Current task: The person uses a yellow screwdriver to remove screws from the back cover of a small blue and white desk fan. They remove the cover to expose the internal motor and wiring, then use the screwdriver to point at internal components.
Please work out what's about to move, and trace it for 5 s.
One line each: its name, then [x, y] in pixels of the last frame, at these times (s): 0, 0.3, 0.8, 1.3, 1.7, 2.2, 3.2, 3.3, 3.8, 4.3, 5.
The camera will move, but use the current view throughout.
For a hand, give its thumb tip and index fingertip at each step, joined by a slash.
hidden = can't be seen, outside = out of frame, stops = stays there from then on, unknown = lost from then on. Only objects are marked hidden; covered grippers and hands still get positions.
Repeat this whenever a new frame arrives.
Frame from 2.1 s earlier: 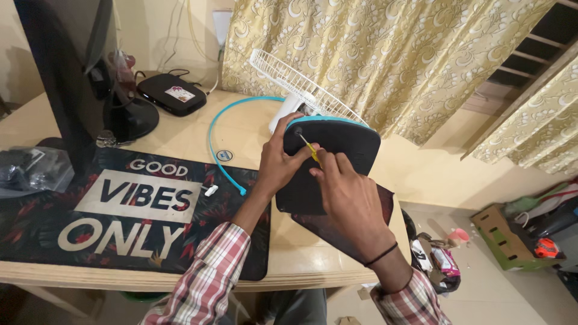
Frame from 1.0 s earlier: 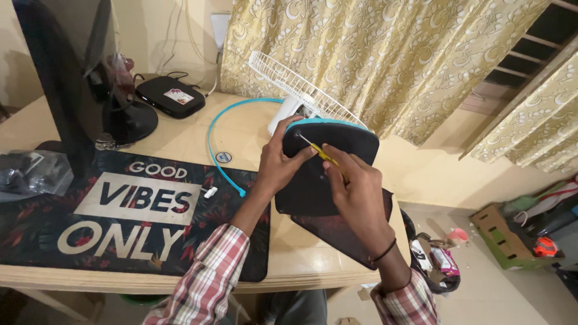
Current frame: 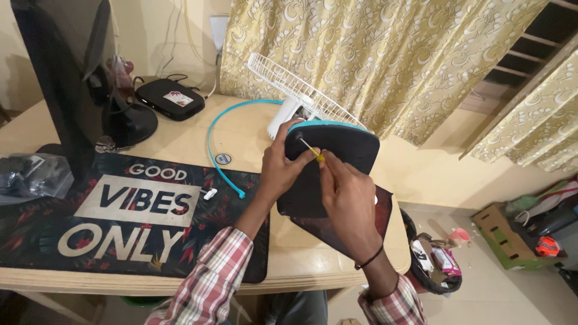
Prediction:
yellow screwdriver: [319, 156] [318, 155] [316, 166] [325, 165] [325, 158] [321, 155] [310, 148] [312, 152] [317, 155] [318, 157] [323, 154]
right hand: [324, 166]/[324, 152] [330, 182]/[321, 148] [321, 186]/[304, 156] [332, 181]/[332, 163] [332, 170]/[335, 158] [328, 166]/[331, 152] [325, 175]/[316, 152] [321, 173]/[315, 154] [330, 169]/[327, 154] [327, 166]/[326, 153] [333, 186]/[319, 147]

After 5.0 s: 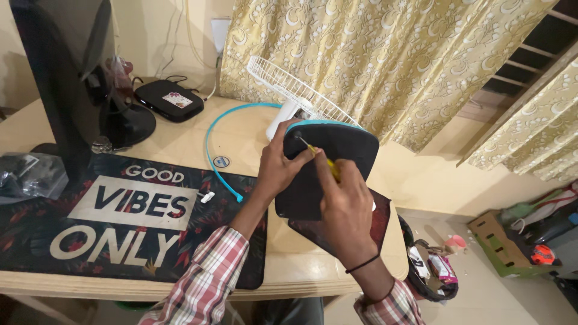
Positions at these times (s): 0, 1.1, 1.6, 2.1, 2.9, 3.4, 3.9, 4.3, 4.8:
right hand: [332, 191]/[319, 152] [323, 187]/[313, 158] [323, 169]/[330, 157] [323, 185]/[319, 161] [329, 172]/[330, 157] [327, 171]/[328, 156] [327, 173]/[326, 157] [333, 181]/[323, 155] [329, 169]/[331, 151]

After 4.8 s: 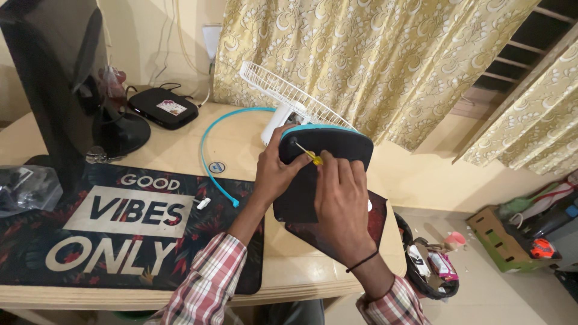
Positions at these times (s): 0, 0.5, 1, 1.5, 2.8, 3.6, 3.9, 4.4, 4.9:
blue and white desk fan with black base: [316, 158] [315, 157] [315, 158] [315, 159] [315, 159] [315, 158] [313, 155] [307, 151] [312, 151]
yellow screwdriver: [316, 159] [317, 161] [310, 161] [308, 159] [317, 163] [321, 164] [349, 178] [372, 231] [356, 220]
small black rubber foot: [294, 142] [293, 140] [292, 140] [293, 140] [293, 141] [293, 142] [288, 140] [273, 131] [279, 134]
small metal screw: [295, 144] [295, 142] [293, 141] [294, 143] [294, 143] [296, 143] [288, 140] [273, 131] [279, 134]
left hand: [309, 155]/[295, 125] [308, 153]/[295, 125] [311, 154]/[294, 125] [312, 154]/[295, 126] [314, 155]/[296, 126] [312, 156]/[295, 125] [309, 152]/[290, 125] [297, 144]/[280, 119] [301, 147]/[284, 123]
right hand: [322, 170]/[323, 152] [322, 189]/[312, 158] [314, 174]/[317, 154] [314, 178]/[313, 159] [322, 171]/[328, 161] [328, 179]/[328, 169] [358, 188]/[359, 179] [374, 237]/[379, 232] [359, 228]/[364, 223]

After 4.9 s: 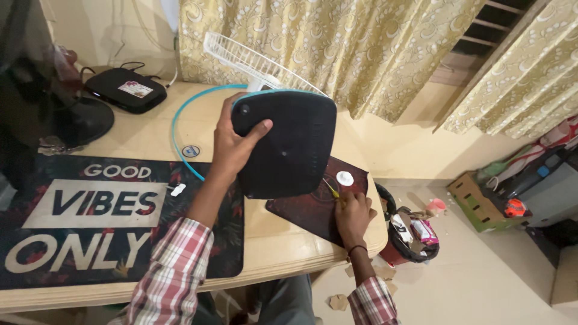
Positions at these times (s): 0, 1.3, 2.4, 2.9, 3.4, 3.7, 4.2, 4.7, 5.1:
blue and white desk fan with black base: [282, 126] [289, 131] [284, 129] [267, 137] [261, 141] stops
small black rubber foot: [244, 109] [251, 122] [277, 133] [290, 170] [286, 176] [280, 163] [264, 163] [257, 167] [255, 170]
small metal screw: [244, 109] hidden [276, 134] hidden hidden hidden [263, 166] [258, 169] [257, 173]
left hand: [270, 123]/[249, 96] [266, 131]/[256, 100] [271, 128]/[251, 99] [246, 156]/[229, 128] [236, 167]/[220, 139] [233, 169]/[216, 140] [230, 182]/[225, 168] [250, 176]/[249, 170] [245, 172]/[249, 173]
right hand: [338, 201]/[343, 196] [255, 126]/[256, 112] [280, 131]/[283, 117] [293, 171]/[296, 163] [288, 180]/[294, 168] [282, 169]/[287, 161] [269, 167]/[274, 155] [265, 171]/[265, 159] [264, 172]/[260, 163]

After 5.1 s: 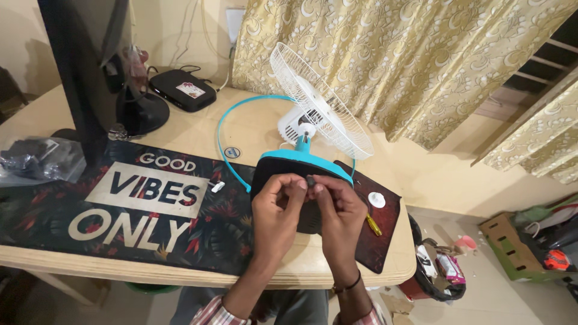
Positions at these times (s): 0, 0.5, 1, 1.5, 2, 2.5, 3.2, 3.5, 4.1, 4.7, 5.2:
small black rubber foot: [311, 181] [314, 181] [315, 183] [346, 220] hidden hidden hidden hidden hidden hidden hidden
small metal screw: [311, 185] [316, 183] [319, 186] [393, 217] [400, 225] [391, 218] hidden hidden hidden hidden hidden
left hand: [303, 182]/[305, 184] [307, 188]/[309, 182] [310, 185]/[312, 183] [343, 228]/[343, 225] [387, 217]/[386, 205] [376, 198]/[377, 186] [373, 194]/[373, 190] [369, 192]/[372, 184] [356, 186]/[366, 169] [366, 231]/[364, 205] [277, 214]/[273, 198]
right hand: [318, 185]/[315, 176] [321, 188]/[321, 177] [326, 192]/[325, 185] [394, 222]/[393, 219] [402, 229]/[402, 227] [391, 221]/[391, 219] [375, 208]/[377, 207] [375, 206]/[376, 205] [380, 206]/[379, 204] [388, 201]/[388, 203] [376, 206]/[377, 205]

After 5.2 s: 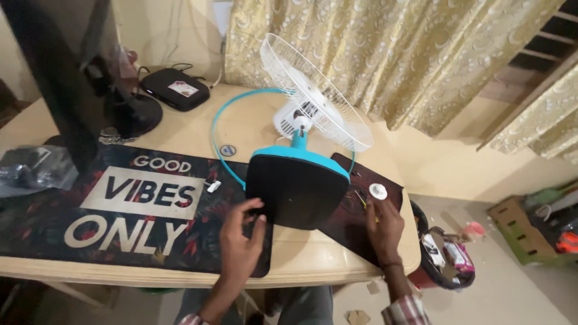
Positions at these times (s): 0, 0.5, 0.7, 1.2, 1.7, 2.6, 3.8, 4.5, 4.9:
blue and white desk fan with black base: [299, 151] [296, 153] [299, 149] [311, 129] [310, 111] [297, 117] [333, 85] stops
yellow screwdriver: [364, 203] [364, 203] [364, 203] [364, 203] [364, 203] [369, 205] [339, 174] [321, 166] [320, 166]
left hand: [262, 216]/[257, 200] [265, 210]/[255, 197] [267, 199]/[260, 187] [278, 154]/[275, 136] [268, 125]/[278, 118] [251, 135]/[257, 121] [306, 105]/[305, 88] [301, 106]/[301, 89] [301, 108]/[304, 94]
right hand: [369, 202]/[371, 201] [312, 203]/[327, 184] [315, 195]/[330, 177] [337, 137]/[351, 130] [365, 192]/[375, 187] [378, 213]/[377, 211] [344, 188]/[352, 176] [327, 179]/[335, 165] [325, 180]/[333, 168]

